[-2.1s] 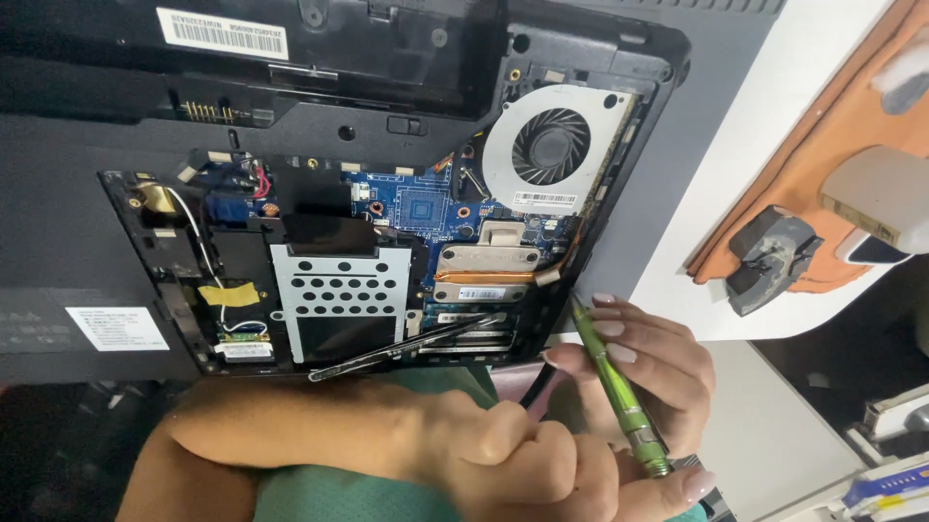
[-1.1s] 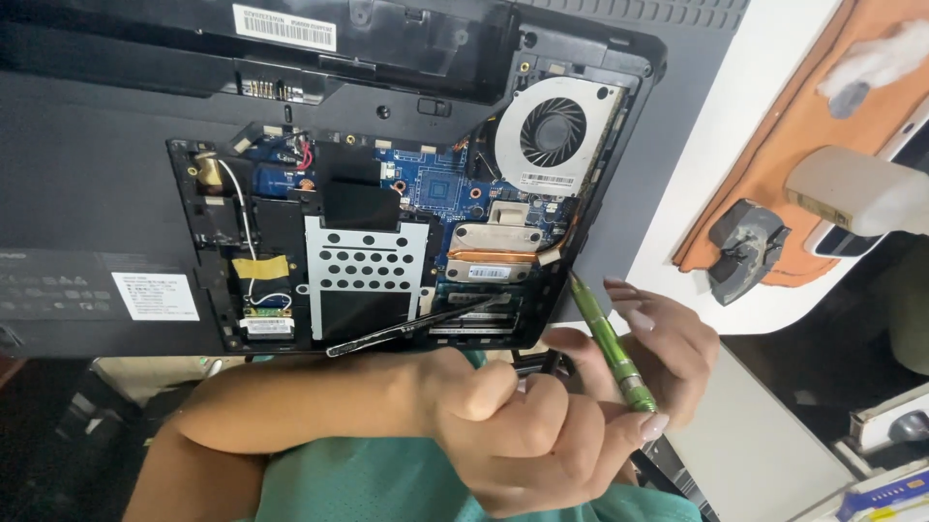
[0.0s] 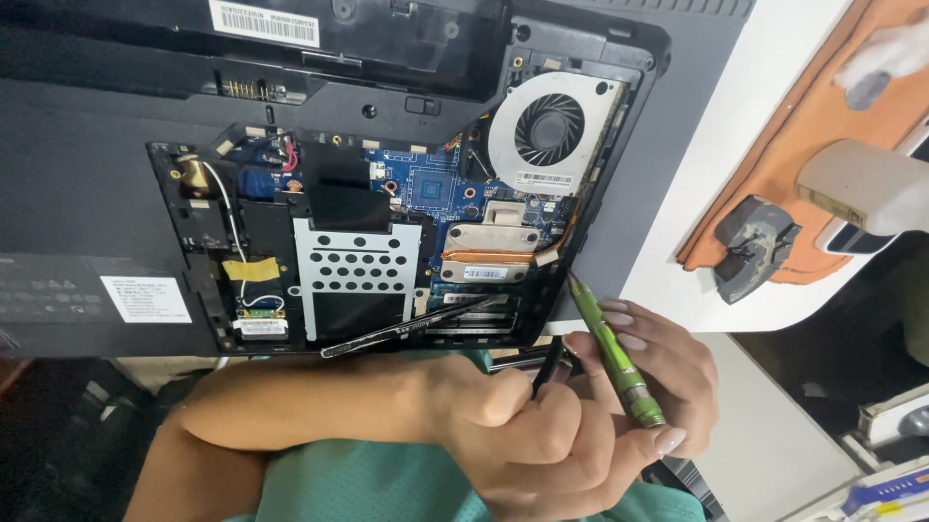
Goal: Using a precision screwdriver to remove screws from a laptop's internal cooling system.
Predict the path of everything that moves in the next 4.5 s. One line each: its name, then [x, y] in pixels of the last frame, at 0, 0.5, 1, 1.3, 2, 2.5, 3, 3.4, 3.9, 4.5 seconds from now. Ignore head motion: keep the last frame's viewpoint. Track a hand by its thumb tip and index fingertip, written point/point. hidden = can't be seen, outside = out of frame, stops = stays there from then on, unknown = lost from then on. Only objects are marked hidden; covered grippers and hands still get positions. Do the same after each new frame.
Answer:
green precision screwdriver: [614, 351] [611, 356] [622, 356] [624, 357] [627, 358] [625, 356] [618, 355] [631, 353] [686, 330] [643, 355]
left hand: [647, 456]/[648, 415] [613, 381]/[603, 305] [672, 429]/[607, 404] [629, 363]/[621, 299] [655, 434]/[678, 423] [670, 421]/[625, 391] [620, 376]/[615, 302] [629, 447]/[670, 456] [601, 415]/[599, 379] [589, 392]/[582, 362]
right hand: [578, 339]/[631, 345] [589, 371]/[610, 355] [581, 361]/[600, 345] [604, 358]/[622, 342] [604, 322]/[620, 304] [605, 338]/[621, 320] [586, 338]/[601, 322] [601, 333]/[616, 316] [676, 333]/[693, 318] [601, 322]/[648, 329]

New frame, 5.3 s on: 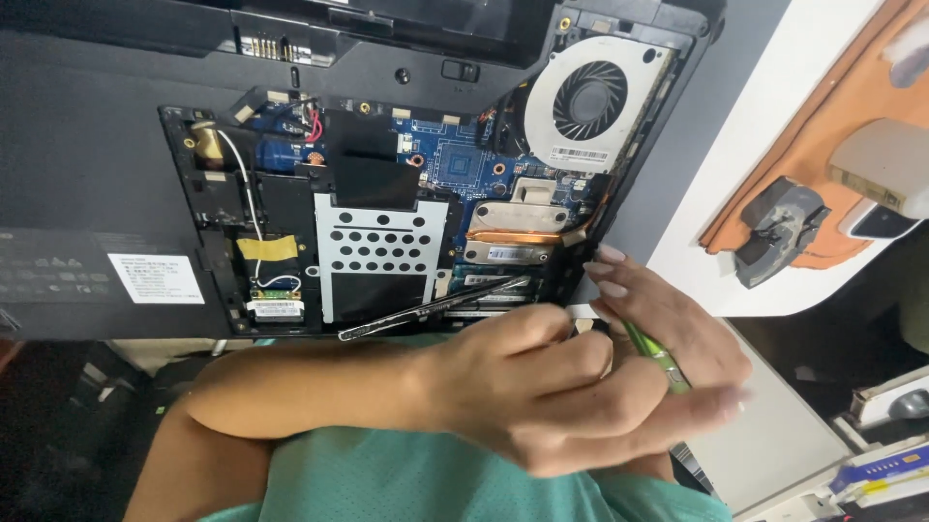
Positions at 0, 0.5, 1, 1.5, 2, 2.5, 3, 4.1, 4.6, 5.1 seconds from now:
green precision screwdriver: [650, 345] [646, 339] [638, 339] [641, 345] [654, 348] [690, 350] [644, 345] [642, 331] [632, 338] [652, 349]
left hand: [668, 475]/[734, 400] [683, 368]/[682, 356] [703, 424]/[667, 377] [689, 384]/[679, 370] [672, 435]/[678, 372] [578, 340]/[546, 326] [569, 350]/[535, 339] [648, 339]/[696, 324] [626, 344]/[640, 326] [585, 348]/[586, 344]
right hand: [642, 348]/[611, 297] [632, 295]/[635, 311] [594, 294]/[640, 290] [628, 340]/[615, 297] [660, 363]/[627, 304] [656, 329]/[692, 329] [594, 309]/[650, 330] [640, 291]/[623, 268] [631, 394]/[680, 375] [664, 405]/[720, 409]

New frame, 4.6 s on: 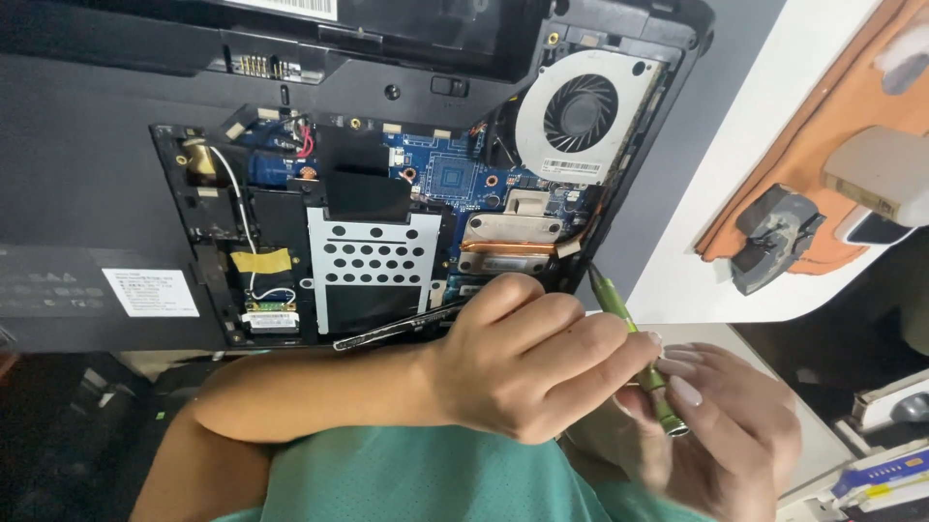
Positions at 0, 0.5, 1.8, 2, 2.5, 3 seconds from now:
green precision screwdriver: [634, 348] [654, 358] [668, 331] [674, 327] [693, 383] [618, 358]
left hand: [628, 357]/[642, 337] [586, 359]/[587, 354] [544, 320]/[548, 319] [496, 293]/[529, 304] [715, 309]/[648, 333] [623, 386]/[643, 353]
right hand: [632, 403]/[682, 386] [665, 415]/[722, 420] [683, 358]/[747, 364] [691, 346]/[758, 353] [699, 419]/[753, 403] [588, 459]/[646, 446]

